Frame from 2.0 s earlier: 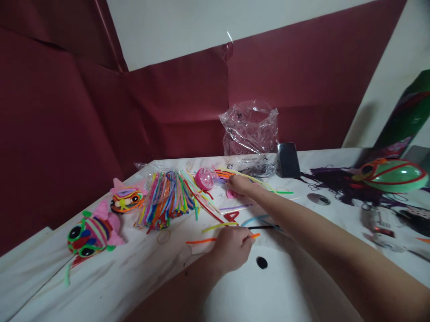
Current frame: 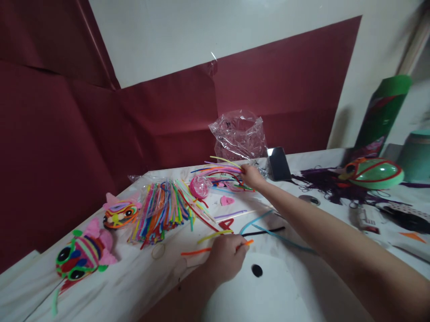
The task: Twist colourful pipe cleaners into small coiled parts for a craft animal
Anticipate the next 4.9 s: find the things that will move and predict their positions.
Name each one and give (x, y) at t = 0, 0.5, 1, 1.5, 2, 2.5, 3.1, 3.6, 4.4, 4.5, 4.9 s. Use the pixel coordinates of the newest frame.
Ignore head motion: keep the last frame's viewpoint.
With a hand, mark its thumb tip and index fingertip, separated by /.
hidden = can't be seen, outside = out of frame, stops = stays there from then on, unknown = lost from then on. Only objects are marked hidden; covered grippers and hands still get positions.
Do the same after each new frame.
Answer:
orange pipe cleaner: (212, 250) (212, 250) (212, 250) (212, 251) (213, 250) (212, 250) (212, 249) (212, 250) (206, 239) (218, 215) (234, 253)
pale pink pipe cleaner: hidden hidden hidden hidden hidden hidden hidden (215, 160) (227, 157) (232, 196) (242, 247)
small bunch of multicoloured pipe cleaners: (227, 174) (217, 181) (214, 184) (213, 183) (212, 182) (213, 179) (214, 179) (235, 189) stops
left hand: (246, 246)/(247, 256) (246, 246)/(248, 254) (247, 247)/(248, 255) (246, 248)/(248, 256) (247, 249)/(248, 256) (246, 247)/(249, 255) (247, 248)/(248, 255) (247, 247)/(248, 255) (228, 223)/(231, 231) (223, 219)/(226, 224) (239, 232)/(241, 243)
right hand: (237, 173)/(239, 173) (228, 193)/(230, 189) (219, 185)/(219, 180) (203, 187)/(201, 175) (213, 186)/(213, 182) (214, 186)/(213, 182) (214, 174)/(215, 172) (221, 166)/(219, 165) (230, 173)/(235, 179) (233, 210)/(239, 217) (242, 265)/(249, 270)

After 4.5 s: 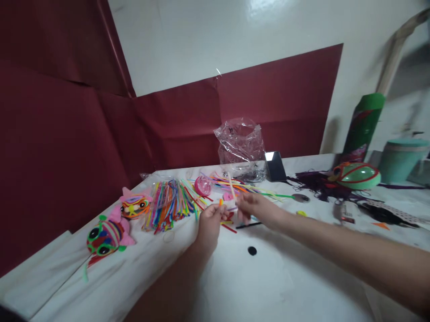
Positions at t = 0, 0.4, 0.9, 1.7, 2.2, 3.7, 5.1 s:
orange pipe cleaner: (221, 204) (234, 230) (246, 220) (250, 223) (252, 225) (248, 225) (210, 235)
pale pink pipe cleaner: (232, 188) (240, 225) (249, 234) (252, 231) (252, 232) hidden hidden
left hand: (226, 206)/(228, 211) (238, 214)/(239, 224) (249, 224)/(250, 233) (253, 227)/(254, 237) (255, 231)/(257, 242) (253, 227)/(253, 238) (246, 234)/(248, 244)
right hand: (233, 198)/(238, 205) (240, 237)/(245, 243) (254, 223)/(256, 233) (256, 223)/(254, 227) (255, 223)/(254, 229) (259, 230)/(242, 220) (254, 232)/(248, 233)

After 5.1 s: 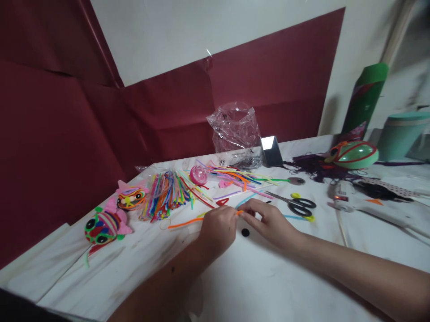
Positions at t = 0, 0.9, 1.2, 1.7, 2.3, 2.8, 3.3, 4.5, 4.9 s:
orange pipe cleaner: (200, 219) (199, 193) (230, 174) (250, 177) (255, 181) (261, 180) (262, 176) (240, 173) (242, 174)
pale pink pipe cleaner: hidden (239, 208) (242, 198) (243, 220) (241, 217) (243, 214) (244, 217) (231, 210) (232, 210)
black-handled scissors: (292, 203) (292, 203) (292, 203) (292, 203) (292, 203) (292, 203) (292, 203) hidden (281, 217)
left hand: (236, 216)/(238, 226) (245, 216)/(244, 216) (242, 215)/(236, 222) (247, 218)/(244, 227) (245, 216)/(246, 223) (246, 217)/(244, 225) (246, 213)/(247, 222) (234, 208)/(233, 210) (237, 207)/(235, 211)
right hand: (243, 214)/(238, 215) (243, 220)/(245, 223) (243, 207)/(242, 214) (241, 210)/(246, 218) (244, 203)/(250, 213) (244, 204)/(253, 218) (243, 206)/(250, 218) unknown

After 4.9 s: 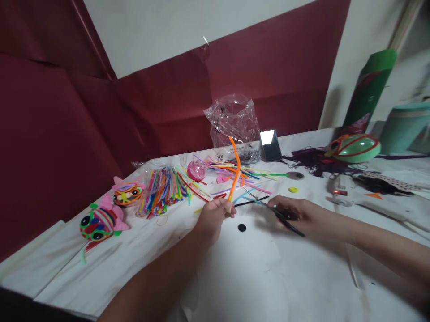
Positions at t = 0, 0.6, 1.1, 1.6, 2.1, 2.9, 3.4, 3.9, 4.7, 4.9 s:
orange pipe cleaner: (239, 169) (267, 178) (268, 180) (270, 181) (243, 199) (255, 224) stops
small yellow and orange pipe cleaner coil: hidden hidden hidden hidden (243, 214) (246, 215) (235, 203) (235, 202) (239, 208) (238, 207)
pale pink pipe cleaner: (228, 207) (243, 221) (245, 222) (241, 221) (242, 221) hidden hidden hidden hidden hidden
black-handled scissors: (277, 213) (273, 228) (274, 230) (273, 229) (270, 230) (275, 231) (289, 196) (300, 199) (304, 204) (304, 204)
left hand: (233, 203)/(231, 207) (246, 216)/(247, 222) (247, 219)/(247, 225) (245, 218)/(245, 223) (244, 217)/(244, 223) (246, 221)/(245, 226) (237, 207)/(236, 212) (236, 205)/(236, 213) (243, 214)/(242, 221) (242, 212)/(240, 220)
right hand: (275, 224)/(270, 218) (271, 236)/(262, 232) (269, 239)/(263, 235) (266, 238)/(263, 237) (265, 237)/(261, 236) (269, 239)/(265, 244) (287, 201)/(287, 195) (307, 201)/(299, 196) (241, 205)/(243, 211) (245, 204)/(246, 209)

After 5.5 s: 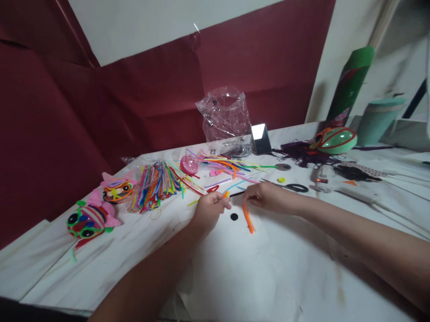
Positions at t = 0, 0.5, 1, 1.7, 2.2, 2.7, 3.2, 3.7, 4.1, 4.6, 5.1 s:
orange pipe cleaner: (246, 213) (243, 199) (223, 180) (225, 187) stops
small yellow and orange pipe cleaner coil: (226, 194) (220, 190) (216, 188) (231, 201) (230, 199) (235, 202) (233, 202) (230, 198) (236, 203) (219, 188) (216, 189)
light blue pipe cleaner: (266, 197) (266, 197) (266, 197) (266, 197) (266, 197) (266, 197) (266, 197) (266, 197) (266, 197) (275, 198) (257, 198)
left hand: (231, 199)/(229, 207) (224, 194)/(223, 201) (222, 192)/(220, 198) (234, 207)/(235, 213) (232, 204)/(232, 210) (232, 200)/(235, 209) (236, 205)/(235, 212) (233, 201)/(231, 207) (235, 206)/(237, 214) (225, 192)/(224, 198) (222, 192)/(223, 196)
right hand: (249, 203)/(242, 207) (249, 195)/(244, 198) (228, 171)/(224, 170) (233, 201)/(236, 207) (232, 200)/(235, 206) (236, 194)/(242, 203) (235, 197)/(236, 206) (238, 201)/(225, 196) (235, 199)/(239, 208) (258, 183)/(259, 187) (245, 191)/(252, 195)

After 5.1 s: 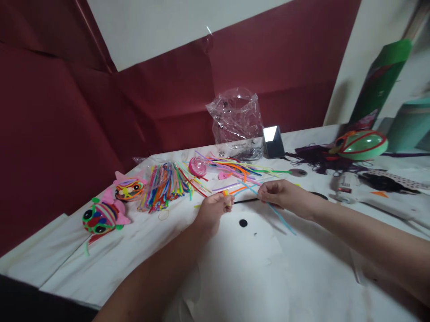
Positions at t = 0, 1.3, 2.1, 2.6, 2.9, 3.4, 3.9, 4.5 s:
small yellow and orange pipe cleaner coil: (226, 193) (224, 196) (225, 194) (225, 193) (220, 191) (214, 189) (222, 191) (228, 194)
light blue pipe cleaner: (270, 205) (256, 194) (281, 197) stops
light blue pipe cleaner: (245, 187) (245, 187) (245, 187) (245, 187) (245, 187) (227, 185) (242, 221) (237, 234)
left hand: (232, 196)/(233, 200) (231, 198)/(224, 207) (230, 197)/(227, 203) (229, 196)/(229, 201) (226, 195)/(225, 200) (221, 190)/(220, 196) (229, 193)/(230, 200) (234, 199)/(235, 205)
right hand: (257, 196)/(264, 201) (266, 184)/(263, 187) (254, 163)/(249, 162) (271, 196)/(269, 198) (262, 188)/(262, 191) (237, 181)/(236, 182) (239, 207)/(240, 210) (240, 212)/(244, 217)

